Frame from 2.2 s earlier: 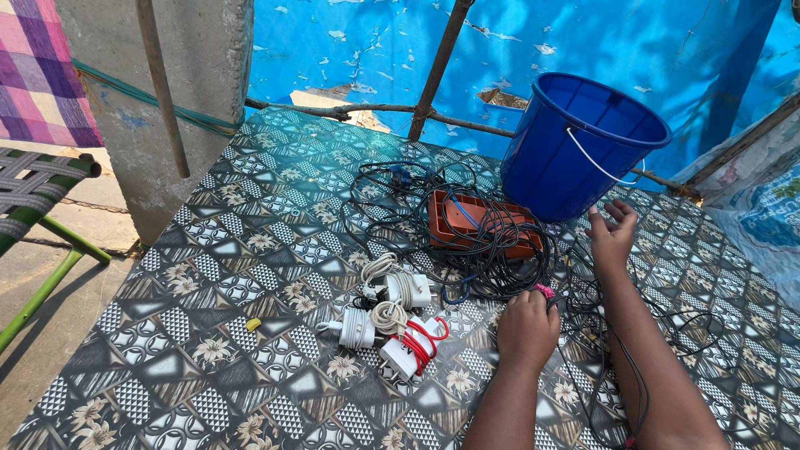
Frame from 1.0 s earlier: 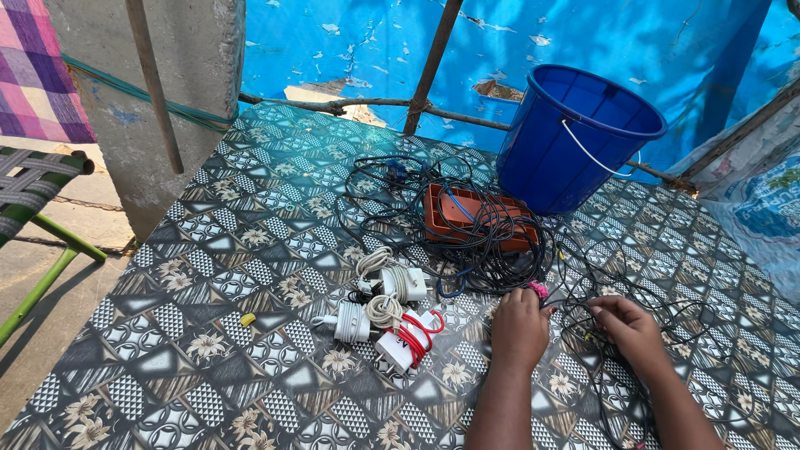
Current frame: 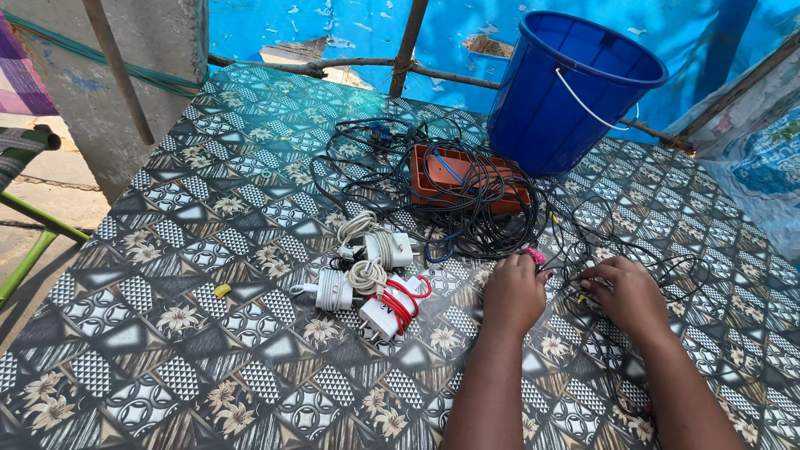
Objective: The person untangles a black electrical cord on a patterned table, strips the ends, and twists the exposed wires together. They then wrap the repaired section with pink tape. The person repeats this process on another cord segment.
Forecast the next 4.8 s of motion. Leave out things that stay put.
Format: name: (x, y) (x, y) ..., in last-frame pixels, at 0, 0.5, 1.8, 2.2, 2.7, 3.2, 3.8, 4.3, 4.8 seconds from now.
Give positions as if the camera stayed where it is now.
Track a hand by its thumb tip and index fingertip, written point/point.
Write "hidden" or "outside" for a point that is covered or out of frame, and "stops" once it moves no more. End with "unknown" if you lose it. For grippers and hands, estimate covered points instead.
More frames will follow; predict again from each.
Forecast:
thin black cord with pink and yellow ends: (598, 278) (603, 279) (611, 271) (614, 276) (621, 274) stops
left hand: (544, 275)/(529, 271) (544, 285)/(543, 278) (573, 287)/(588, 250) (569, 298)/(607, 266) (569, 297)/(580, 263) (564, 297)/(592, 273) (567, 290)/(573, 264) (563, 290)/(571, 261) (562, 287)/(574, 257)
right hand: (580, 285)/(582, 278) (558, 291)/(544, 260) (578, 286)/(566, 270) (585, 288)/(574, 255) (582, 290)/(584, 263) (586, 288)/(581, 274) (579, 288)/(582, 273) (577, 284)/(580, 283) (580, 282)/(587, 276)

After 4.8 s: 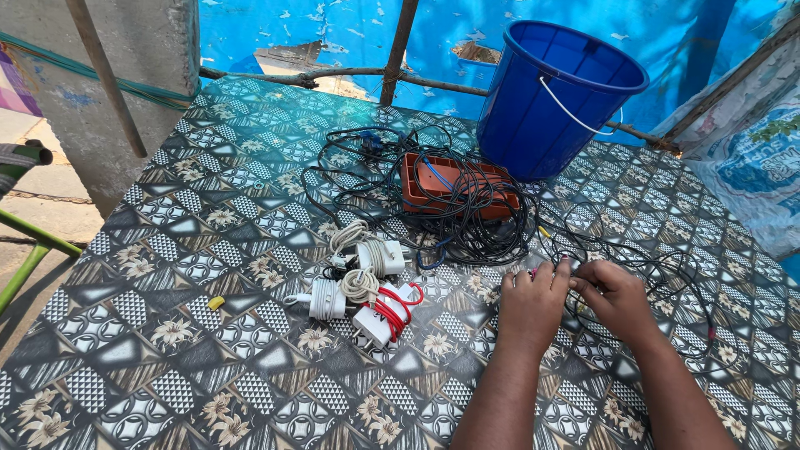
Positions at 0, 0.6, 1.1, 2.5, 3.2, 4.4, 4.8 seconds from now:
left hand: (554, 288)/(564, 258) (552, 289)/(563, 260) (555, 292)/(560, 267) (553, 292)/(557, 275) (516, 280)/(523, 236) (522, 276)/(505, 228) (547, 273)/(501, 228)
right hand: (572, 283)/(578, 277) (572, 283)/(575, 281) (566, 288)/(571, 256) (565, 299)/(563, 270) (570, 290)/(548, 256) (554, 298)/(547, 272) (561, 292)/(558, 276)

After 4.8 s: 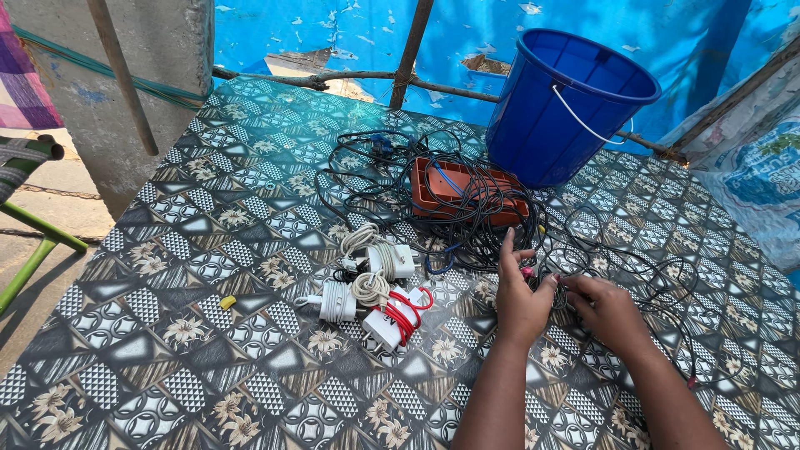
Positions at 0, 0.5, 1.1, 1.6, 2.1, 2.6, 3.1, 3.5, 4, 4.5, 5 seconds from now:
thin black cord with pink and yellow ends: (610, 283) (601, 285) (597, 284) (598, 283) (597, 285) (601, 284) (598, 289) (597, 290) (598, 291) (604, 299) (603, 299)
left hand: (554, 277)/(508, 231) (564, 282)/(555, 243) (526, 278)/(541, 253) (521, 277)/(536, 254) (524, 280)/(542, 257) (547, 284)/(559, 262) (542, 276)/(551, 269) (542, 279)/(552, 277) (567, 282)/(561, 279) (563, 286)/(551, 291) (564, 286)/(555, 298)
right hand: (568, 297)/(565, 281) (583, 286)/(593, 282) (587, 292)/(586, 284) (588, 295)/(598, 301) (607, 275)/(618, 272) (631, 273)/(636, 271) (587, 346)/(580, 338) (578, 338)/(576, 332) (583, 339)/(578, 335) (601, 280)/(597, 273) (586, 300)/(592, 270)

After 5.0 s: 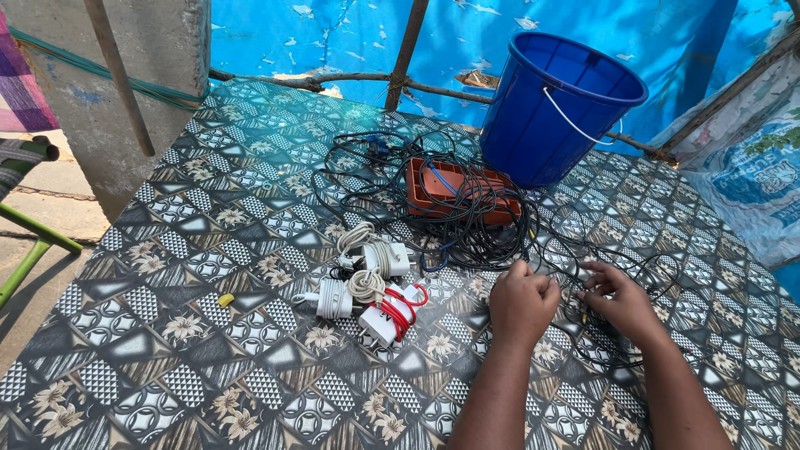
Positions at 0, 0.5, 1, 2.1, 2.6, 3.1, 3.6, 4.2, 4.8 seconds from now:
thin black cord with pink and yellow ends: (592, 295) (598, 297) (604, 293) (612, 297) (605, 299) (608, 301) (608, 303) (606, 307) (601, 300)
left hand: (554, 283)/(545, 294) (556, 287)/(546, 297) (556, 285)/(545, 292) (556, 284)/(545, 294) (554, 283)/(544, 289) (554, 285)/(544, 290) (546, 281)/(540, 267) (555, 288)/(552, 279) (561, 286)/(553, 286)
right hand: (576, 296)/(582, 267) (582, 294)/(585, 283) (627, 260)/(630, 259) (688, 254)/(695, 254) (595, 266)/(587, 281) (562, 292)/(578, 249) (602, 258)/(611, 258) (602, 262)/(596, 250) (617, 260)/(611, 238)

